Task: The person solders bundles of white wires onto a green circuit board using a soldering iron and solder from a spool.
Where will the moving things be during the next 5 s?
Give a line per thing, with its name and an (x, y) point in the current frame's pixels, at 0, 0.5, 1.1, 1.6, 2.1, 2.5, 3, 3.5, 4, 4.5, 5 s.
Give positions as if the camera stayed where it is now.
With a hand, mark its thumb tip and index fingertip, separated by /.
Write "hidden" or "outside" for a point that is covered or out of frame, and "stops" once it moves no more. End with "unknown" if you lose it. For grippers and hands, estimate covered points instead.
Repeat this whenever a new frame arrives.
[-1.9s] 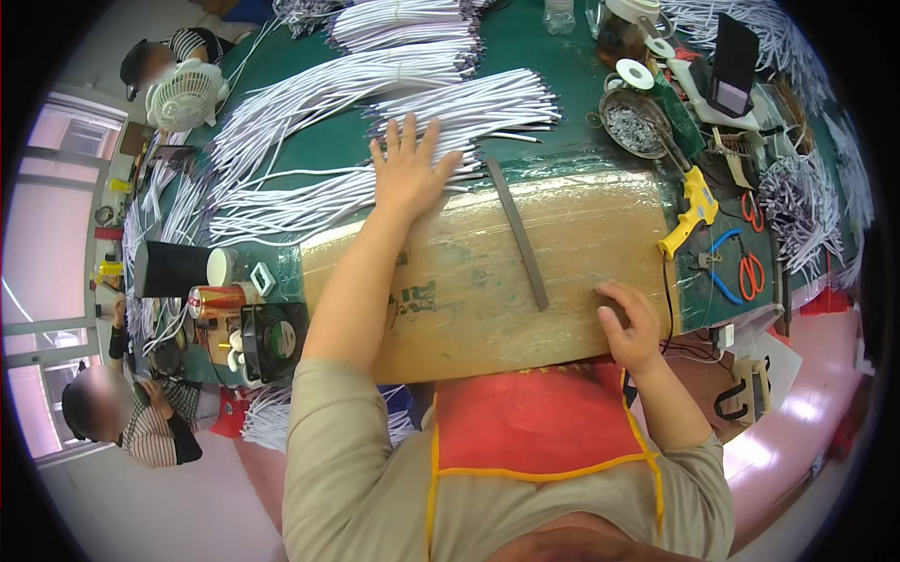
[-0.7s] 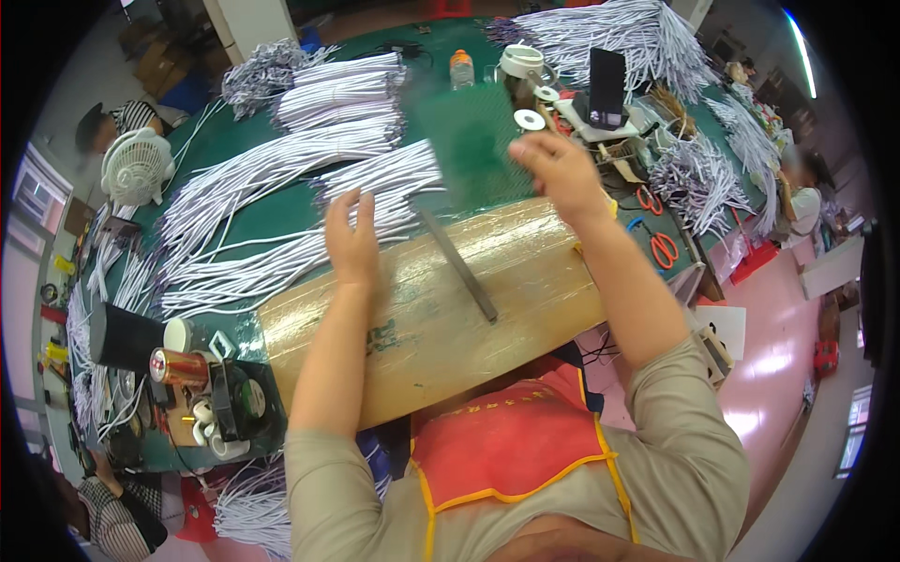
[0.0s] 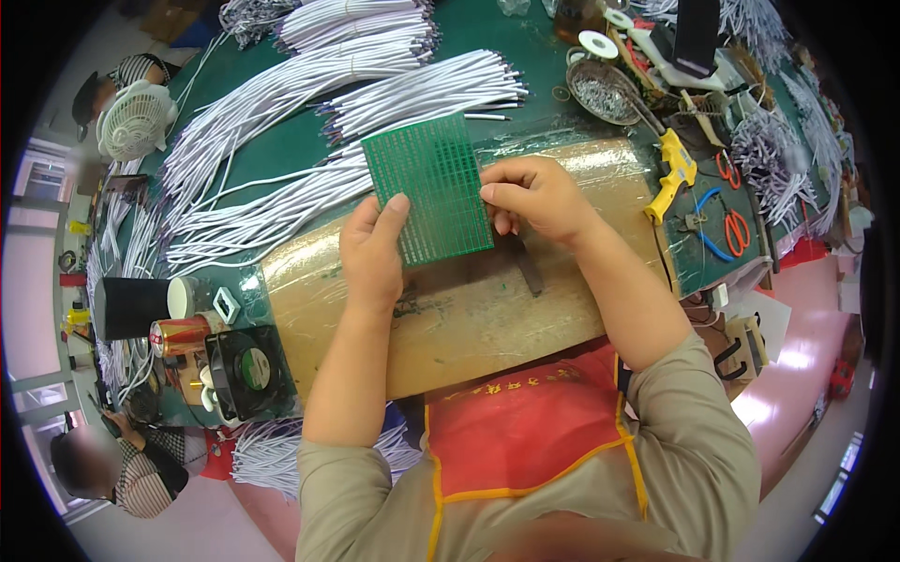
green circuit board: (427, 190) (466, 225) (439, 169) (457, 207) (485, 221) (496, 223) (506, 222) stops
thick dark metal bar: (766, 239) (766, 239) (766, 239) (766, 239) (762, 241) (763, 241) (772, 250) (778, 288) (641, 218) (548, 211) (535, 191)
left hand: (398, 200)/(411, 195) (416, 215)/(427, 206) (383, 198)/(390, 198) (389, 194)/(401, 204) (422, 204)/(424, 222) (444, 211)/(448, 209) (466, 224)/(443, 177) (450, 228)/(438, 183) (463, 234)/(459, 201) (473, 239)/(466, 207) (473, 246)/(466, 214)
right hand: (482, 192)/(472, 190) (496, 157)/(483, 130) (485, 173)/(487, 131) (566, 181)/(570, 170) (768, 235)/(773, 235) (770, 244)/(773, 238) (775, 271)/(776, 271) (777, 320)/(779, 317) (663, 277)/(661, 265) (567, 260)/(580, 240) (548, 243)/(559, 223)

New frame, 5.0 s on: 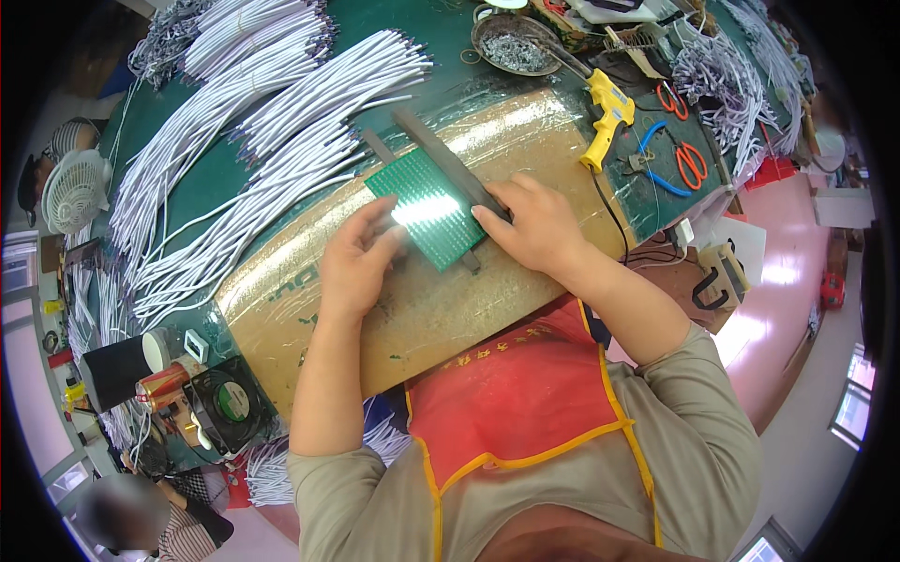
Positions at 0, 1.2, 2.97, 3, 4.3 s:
yellow soldering gun: (610, 103) (610, 103) (519, 178) (520, 179) (503, 191)
left hand: (402, 234)/(391, 202) (362, 199)/(349, 176) (354, 202)/(349, 201) stops
right hand: (481, 214)/(489, 190) (622, 133)/(633, 138) (521, 233)/(508, 222) (520, 237)/(508, 226) (497, 244)/(485, 231)

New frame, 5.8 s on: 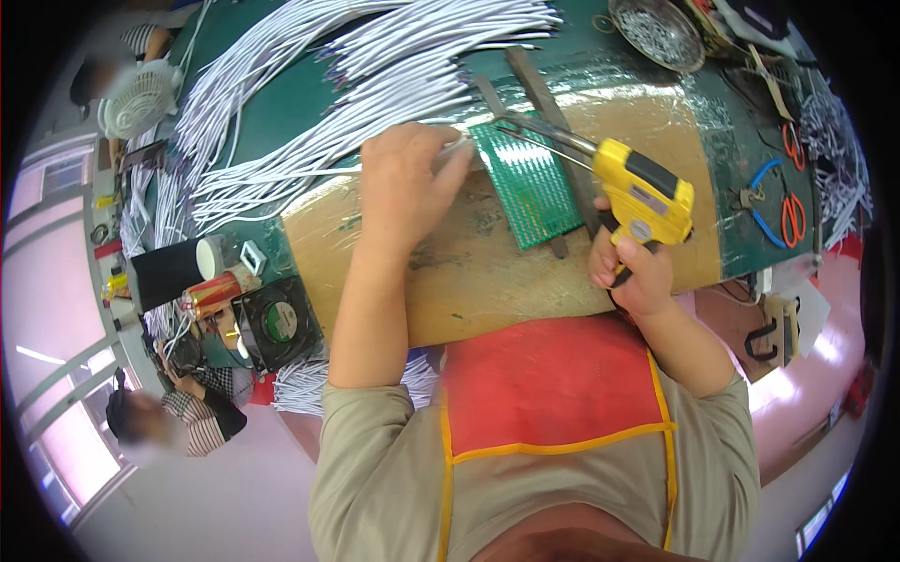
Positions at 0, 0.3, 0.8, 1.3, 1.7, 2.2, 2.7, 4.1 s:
yellow soldering gun: (640, 192) (651, 218) (642, 217) (617, 218) (612, 210) (609, 205) (607, 203) (616, 205)
white wire: hidden (318, 141) (317, 171) (344, 178) (349, 174) stops
left hand: (454, 146)/(447, 137) (426, 97)/(416, 87) (424, 137)/(417, 130) (449, 158)/(444, 153) (449, 159)/(446, 157) stops
right hand: (618, 241)/(592, 202) (625, 266)/(606, 220) (618, 269)/(599, 226) (597, 271)/(584, 223) (591, 259)/(581, 218) (592, 252)/(577, 217) (591, 251)/(578, 224) (597, 253)/(580, 215)

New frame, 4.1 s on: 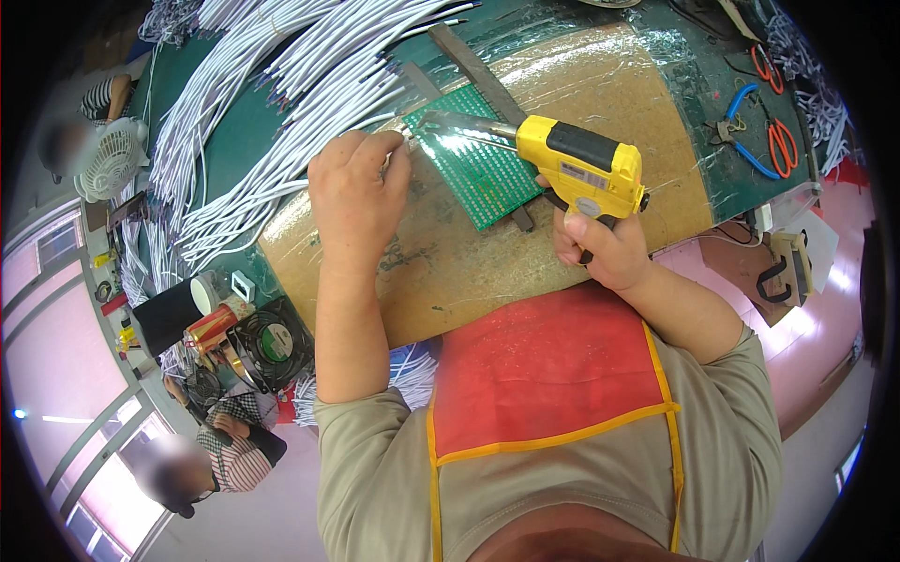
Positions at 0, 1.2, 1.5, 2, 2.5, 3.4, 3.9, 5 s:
yellow soldering gun: (579, 164) (618, 177) (619, 177) (615, 190) (605, 189) (592, 187) (589, 183) (581, 176)
white wire: hidden (270, 161) (228, 193) (289, 210) (300, 207) (301, 207) (305, 203) (311, 197)
left hand: (401, 150)/(397, 148) (371, 104)/(363, 97) (300, 92)/(288, 76) (394, 169)/(388, 162) (395, 165)/(391, 161) (400, 162)/(398, 159) (402, 161)/(401, 159) (409, 164)/(413, 156)
right hand: (566, 219)/(546, 182) (597, 233)/(574, 179) (593, 234)/(573, 182) (590, 252)/(572, 193) (584, 248)/(566, 197) (571, 246)/(558, 197) (572, 243)/(558, 192) (570, 231)/(555, 202)

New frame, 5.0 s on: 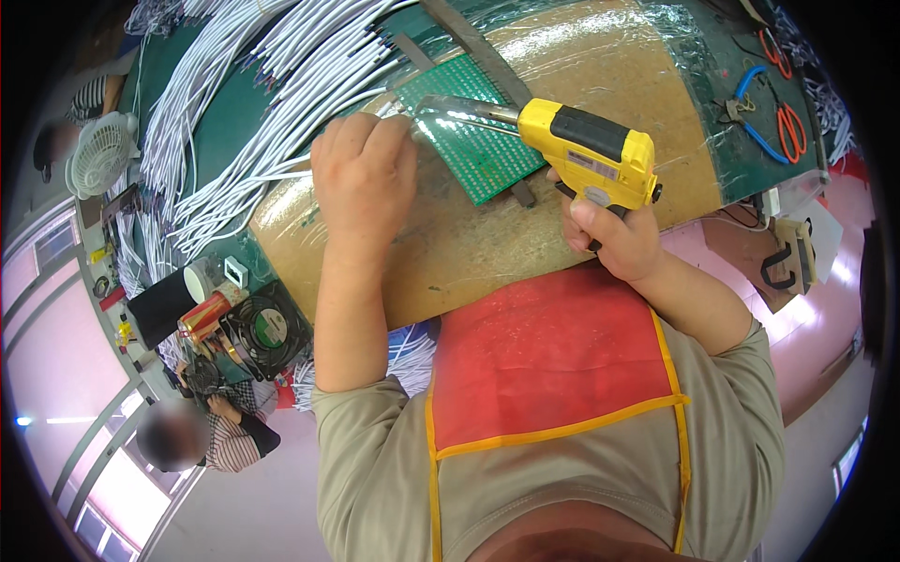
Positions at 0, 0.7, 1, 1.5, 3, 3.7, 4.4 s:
yellow soldering gun: (585, 150) (581, 150) (581, 150) (592, 148) (642, 155) (608, 183) (603, 175)
white wire: hidden hidden hidden hidden (228, 174) (293, 196) (292, 195)
left hand: (402, 138)/(407, 130) (402, 136)/(404, 131) (402, 135)/(405, 130) (401, 136)/(405, 129) (292, 67)/(282, 65) (404, 149)/(398, 147) (404, 147)/(394, 148)
right hand: (574, 207)/(558, 177) (570, 205)/(557, 185) (568, 207)/(554, 181) (577, 207)/(553, 165) (619, 210)/(590, 151) (586, 248)/(574, 205) (584, 237)/(576, 212)

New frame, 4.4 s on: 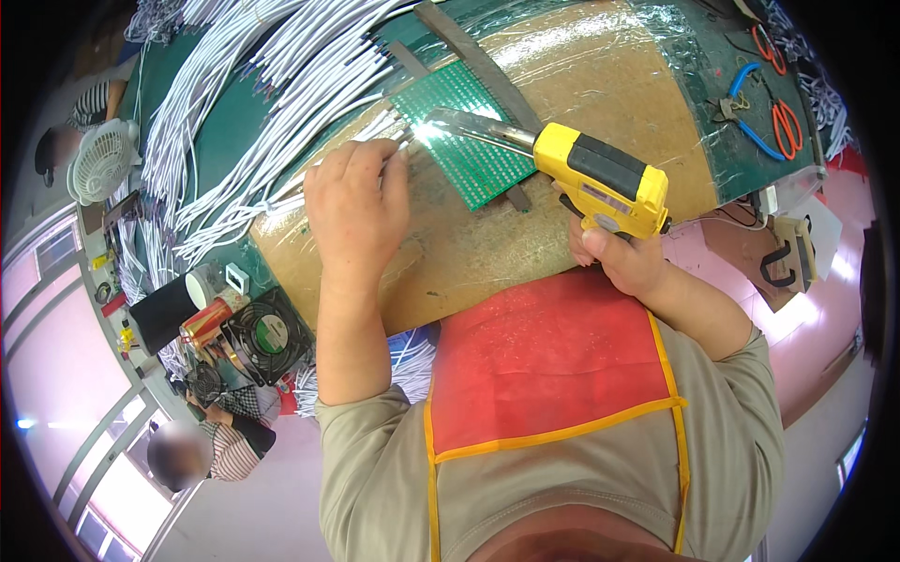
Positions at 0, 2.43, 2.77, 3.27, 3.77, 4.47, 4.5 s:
yellow soldering gun: (598, 177) (598, 163) (601, 163) (613, 160) (618, 160) (616, 179) (617, 181)
white wire: hidden hidden hidden hidden (274, 150) (302, 218) (303, 217)
right hand: (580, 239)/(572, 214) (585, 222)/(560, 179) (586, 222)/(560, 178) (591, 217)/(562, 174) (596, 214)/(568, 170) (597, 237)/(568, 183) (596, 240)/(569, 186)

